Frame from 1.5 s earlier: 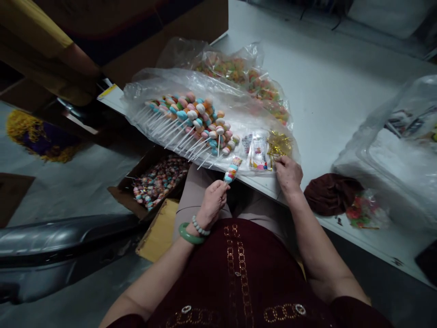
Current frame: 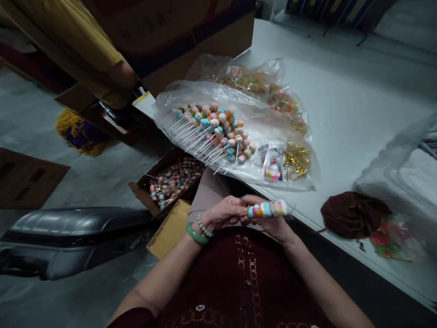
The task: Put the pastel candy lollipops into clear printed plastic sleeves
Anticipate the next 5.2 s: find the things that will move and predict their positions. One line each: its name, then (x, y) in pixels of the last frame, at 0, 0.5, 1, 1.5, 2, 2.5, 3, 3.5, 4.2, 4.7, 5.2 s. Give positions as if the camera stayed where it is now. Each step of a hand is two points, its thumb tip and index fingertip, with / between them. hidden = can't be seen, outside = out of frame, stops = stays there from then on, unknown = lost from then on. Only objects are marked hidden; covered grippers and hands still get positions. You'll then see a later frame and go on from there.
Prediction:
sleeved blue and orange lollipop: (265, 210) (235, 189) (223, 221) (182, 175) hidden hidden hidden hidden hidden hidden hidden
clear printed plastic sleeve: hidden hidden hidden (274, 162) (275, 166) (260, 188) (232, 186) (218, 160) (233, 175) (226, 183) (235, 186)
pastel pink and yellow lollipop: hidden hidden hidden hidden hidden hidden hidden (243, 162) (241, 188) (242, 169) (245, 164)
left hand: (249, 211)/(243, 218) (236, 203)/(234, 207) (233, 200)/(238, 211) (190, 186)/(186, 174) (244, 193)/(247, 191) (265, 182)/(263, 182) (237, 175)/(234, 178) (223, 152)/(226, 156) (241, 176)/(242, 178) (235, 176)/(232, 174) (241, 179)/(239, 182)
right hand: (244, 217)/(243, 212) (236, 199)/(237, 207) (234, 203)/(236, 207) (262, 174)/(262, 178) (285, 169)/(282, 171) (263, 182)/(262, 186) (256, 157)/(254, 158) (259, 185)/(255, 183) (247, 198)/(247, 202) (247, 191)/(248, 190) (248, 183)/(252, 186)

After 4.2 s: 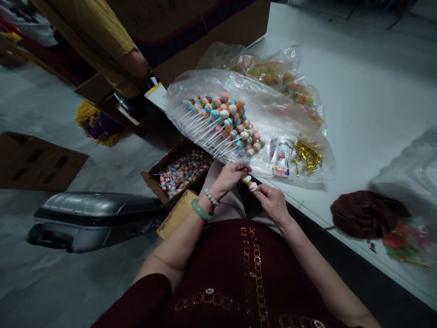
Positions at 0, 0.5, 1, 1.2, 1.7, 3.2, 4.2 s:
clear printed plastic sleeve: (241, 167) (234, 174) (243, 178) (242, 176) (243, 176) (238, 167) (233, 162)
pastel pink and yellow lollipop: (249, 181) (251, 161) (253, 157) (256, 156) (248, 158) (258, 180) (246, 176)
left hand: (249, 169)/(250, 170) (244, 168)/(240, 166) (250, 171)/(246, 174) (247, 169)/(243, 173) (253, 176)/(251, 178) (239, 166)/(243, 170) (236, 168)/(244, 174)
right hand: (254, 191)/(254, 195) (255, 183)/(256, 183) (256, 176)/(260, 179) (257, 176)/(261, 178) (254, 175)/(255, 177) (270, 197)/(264, 193) (255, 192)/(253, 192)

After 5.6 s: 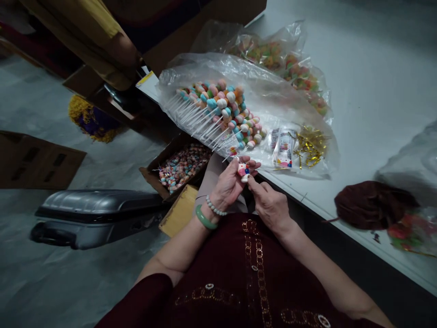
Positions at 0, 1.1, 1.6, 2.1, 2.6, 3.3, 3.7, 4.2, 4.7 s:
left hand: (238, 157)/(247, 159) (249, 165)/(258, 168) (247, 165)/(247, 168) (249, 167)/(251, 169) (255, 171)/(256, 166) (235, 157)/(240, 156) (243, 162)/(249, 163) (242, 159)/(241, 157) (246, 160)/(244, 161)
right hand: (256, 191)/(246, 178) (251, 180)/(251, 186) (254, 174)/(253, 176) (250, 174)/(252, 181) (252, 172)/(256, 180) (249, 182)/(252, 184) (251, 179)/(252, 181) (248, 177)/(249, 186) (249, 177)/(253, 183)

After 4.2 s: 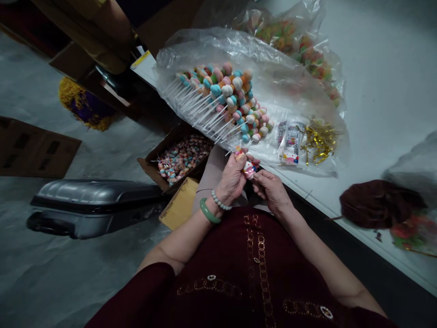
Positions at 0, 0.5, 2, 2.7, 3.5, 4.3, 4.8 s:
clear printed plastic sleeve: (244, 161) (245, 160) (255, 170) (254, 179) (286, 165) (282, 146) (287, 145)
pastel pink and yellow lollipop: (245, 164) (246, 163) (255, 170) (254, 179) (286, 165) (282, 146) (287, 145)
gold twist tie: hidden hidden hidden hidden hidden (332, 158) (275, 159)
left hand: (247, 153)/(246, 151) (252, 155)/(249, 156) (280, 201)/(276, 194) (278, 193)/(280, 187) (273, 176)/(267, 186) (279, 155)/(271, 162) (282, 159)/(270, 170)
right hand: (253, 173)/(253, 181) (254, 172)/(258, 179) (278, 199)/(266, 187) (269, 199)/(261, 205) (297, 158)/(287, 164) (330, 162)/(320, 156) (278, 163)/(271, 165)

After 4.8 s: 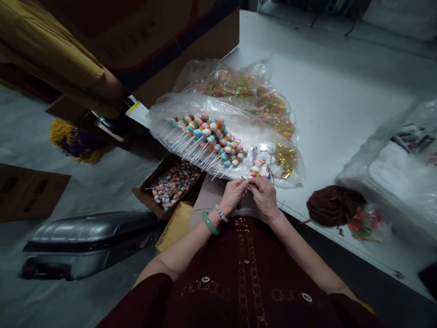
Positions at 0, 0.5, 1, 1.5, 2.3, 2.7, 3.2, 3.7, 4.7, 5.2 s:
clear printed plastic sleeve: (255, 169) (260, 177) (243, 237) (221, 208) hidden hidden hidden hidden hidden hidden
pastel pink and yellow lollipop: (255, 169) (260, 177) (243, 237) (221, 208) hidden hidden hidden hidden hidden hidden
clear printed plastic sleeve: hidden hidden hidden hidden (265, 160) (264, 165) (263, 165) (233, 180) (218, 170) (220, 165)
pastel pink, green and white lollipop: hidden hidden hidden hidden hidden hidden hidden hidden (250, 167) (243, 177)
left hand: (251, 181)/(246, 189) (253, 185)/(245, 193) (235, 218)/(229, 213) (221, 188)/(233, 207) (198, 188)/(199, 182) (252, 185)/(255, 186) (263, 174)/(259, 178) (236, 177)/(237, 181) (220, 167)/(217, 169) (222, 162)/(219, 165)
right hand: (251, 184)/(247, 185) (251, 190)/(254, 181) (234, 213)/(237, 218) (226, 197)/(230, 197) (264, 168)/(268, 169) (265, 170)/(267, 171) (259, 179)/(259, 180) (239, 175)/(239, 182) (260, 178)/(260, 180) (260, 196)/(257, 196)

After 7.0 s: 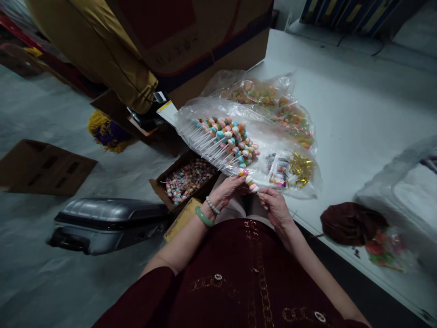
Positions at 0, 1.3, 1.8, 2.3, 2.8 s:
pastel pink, green and white lollipop: (249, 181) (245, 185) (241, 184) (241, 182) (245, 182)
left hand: (248, 177)/(249, 182) (243, 170)/(248, 176) (236, 167)/(240, 168) (233, 165)/(240, 170) (241, 172)/(241, 179)

